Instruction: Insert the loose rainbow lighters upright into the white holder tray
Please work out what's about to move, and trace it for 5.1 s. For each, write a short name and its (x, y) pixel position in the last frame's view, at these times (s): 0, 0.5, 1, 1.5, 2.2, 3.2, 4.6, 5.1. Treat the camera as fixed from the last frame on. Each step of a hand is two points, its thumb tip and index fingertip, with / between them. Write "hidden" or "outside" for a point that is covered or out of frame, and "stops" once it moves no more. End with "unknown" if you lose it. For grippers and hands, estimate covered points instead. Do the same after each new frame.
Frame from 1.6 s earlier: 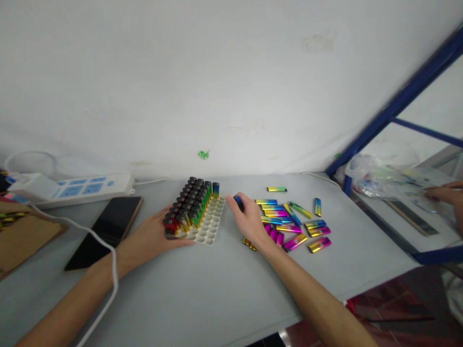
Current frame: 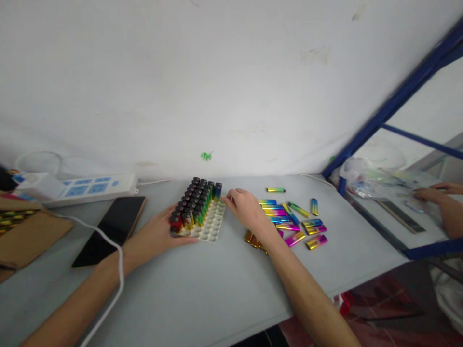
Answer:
blue-gold lighter: (268, 202) (266, 199) (253, 191) (240, 198) (243, 198) (221, 194) (216, 195) (216, 195)
blue-gold lighter: (273, 207) (273, 207) (273, 207) (273, 207) (273, 207) (273, 207) (257, 188) (247, 192)
right hand: (224, 198)/(228, 201) (269, 203)/(269, 199) (251, 190)/(250, 188) (238, 184)/(233, 191) (233, 194)/(238, 207) (219, 197)/(222, 202) (256, 188)/(257, 187) (241, 185)/(239, 190)

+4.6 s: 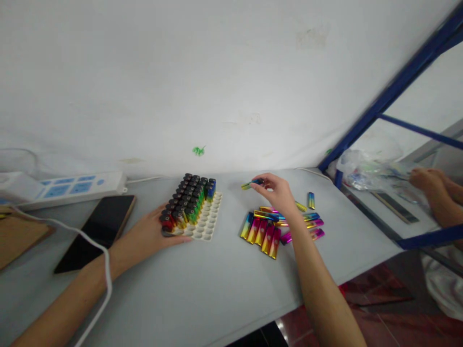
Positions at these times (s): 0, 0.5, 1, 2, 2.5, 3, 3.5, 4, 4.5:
blue-gold lighter: (252, 183) (240, 188) (230, 199) (213, 195) (208, 197) stops
blue-gold lighter: (265, 216) (265, 216) (265, 216) (265, 216) (265, 216) (262, 212) (240, 195) (235, 190) (234, 199)
right hand: (251, 184)/(253, 182) (235, 181)/(233, 186) (221, 198)/(227, 211) (211, 201)/(212, 201) (219, 202)/(222, 201) (266, 219)/(265, 215) (236, 197)/(236, 195) (228, 186)/(234, 201) (226, 194)/(231, 206)

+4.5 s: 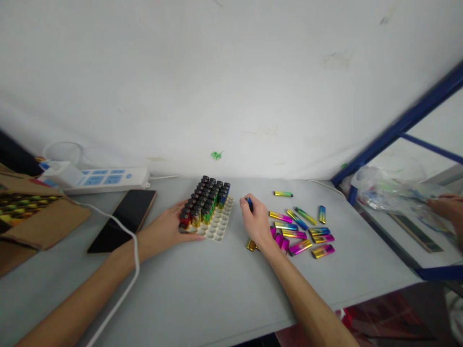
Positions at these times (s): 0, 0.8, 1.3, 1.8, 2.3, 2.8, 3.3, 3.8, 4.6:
blue-gold lighter: (250, 203) (229, 203) (221, 203) (220, 201) (220, 201) (220, 201) (220, 201) (220, 201) hidden
blue-gold lighter: (287, 226) (287, 226) (287, 226) (290, 222) (292, 219) (269, 184) (240, 202) (239, 209) (227, 203)
right hand: (240, 197)/(243, 209) (225, 204)/(231, 212) (218, 207)/(222, 208) (254, 209)/(254, 210) (288, 224)/(286, 222) (282, 179)/(279, 182) (230, 197)/(234, 208) (231, 206)/(234, 219) (225, 204)/(225, 206)

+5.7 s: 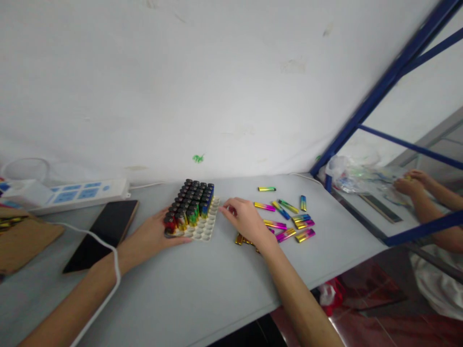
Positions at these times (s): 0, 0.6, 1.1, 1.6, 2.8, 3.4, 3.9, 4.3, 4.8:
blue-gold lighter: (281, 210) (281, 207) (233, 188) (218, 203) (212, 207) (209, 210) (205, 212) (201, 215) (201, 215)
left hand: (191, 237)/(187, 215) (191, 237)/(189, 213) (191, 238)/(191, 211) (191, 240)/(191, 208) (194, 238)/(192, 211) (192, 240)/(192, 213) (191, 237)/(187, 215) (191, 236)/(183, 219) (184, 238)/(173, 227)
right hand: (221, 209)/(223, 212) (282, 209)/(283, 208) (240, 179)/(234, 183) (212, 200)/(212, 213) (210, 207)/(213, 211) (208, 214)/(215, 220) (201, 217)/(207, 214) (201, 226)/(209, 221) (201, 230)/(206, 225)

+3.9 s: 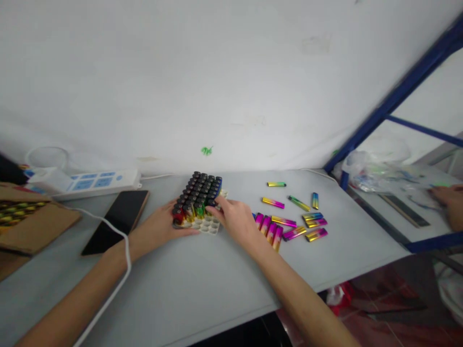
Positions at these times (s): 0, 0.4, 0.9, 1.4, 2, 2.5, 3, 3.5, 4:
pink-gold lighter: (284, 222) (284, 222) (284, 222) (284, 222) (284, 222) (284, 222) (283, 219) (268, 187) (234, 193)
left hand: (198, 229)/(194, 206) (198, 227)/(190, 210) (191, 229)/(181, 218) (199, 229)/(190, 211) (192, 228)/(182, 218) (191, 227)/(182, 219) (193, 229)/(180, 219) (192, 229)/(185, 216) (193, 232)/(189, 214)
right hand: (207, 209)/(214, 207) (207, 218)/(216, 213) (207, 222)/(213, 218) (221, 212)/(218, 210) (218, 213)/(215, 214) (217, 212)/(215, 214) (284, 222)/(283, 218) (266, 185)/(264, 185) (225, 187)/(230, 202)

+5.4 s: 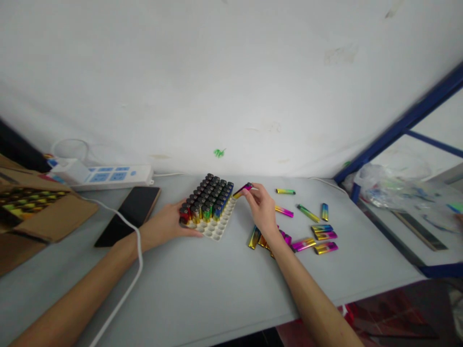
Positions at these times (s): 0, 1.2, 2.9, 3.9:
pink-gold lighter: (284, 211) (284, 205) hidden (238, 195)
right hand: (243, 190)/(245, 188) (275, 204)/(280, 205) unknown

